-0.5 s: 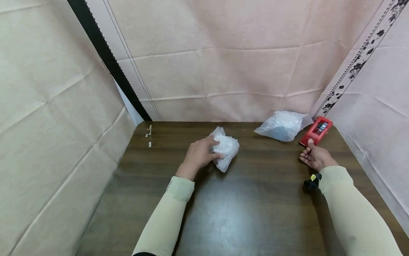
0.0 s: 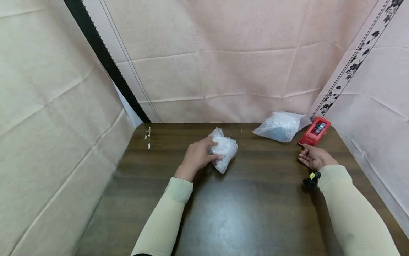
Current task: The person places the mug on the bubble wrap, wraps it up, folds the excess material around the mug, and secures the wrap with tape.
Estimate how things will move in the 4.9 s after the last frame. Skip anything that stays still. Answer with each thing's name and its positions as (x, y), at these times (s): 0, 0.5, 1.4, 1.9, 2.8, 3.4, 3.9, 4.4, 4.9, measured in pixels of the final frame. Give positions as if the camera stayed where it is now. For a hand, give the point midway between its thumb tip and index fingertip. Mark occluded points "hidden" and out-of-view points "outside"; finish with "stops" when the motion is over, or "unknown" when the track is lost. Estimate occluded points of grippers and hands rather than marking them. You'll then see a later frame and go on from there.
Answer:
small piece of clear tape: hidden (291, 143) (216, 134) (219, 137) (218, 138) (218, 138) hidden hidden hidden

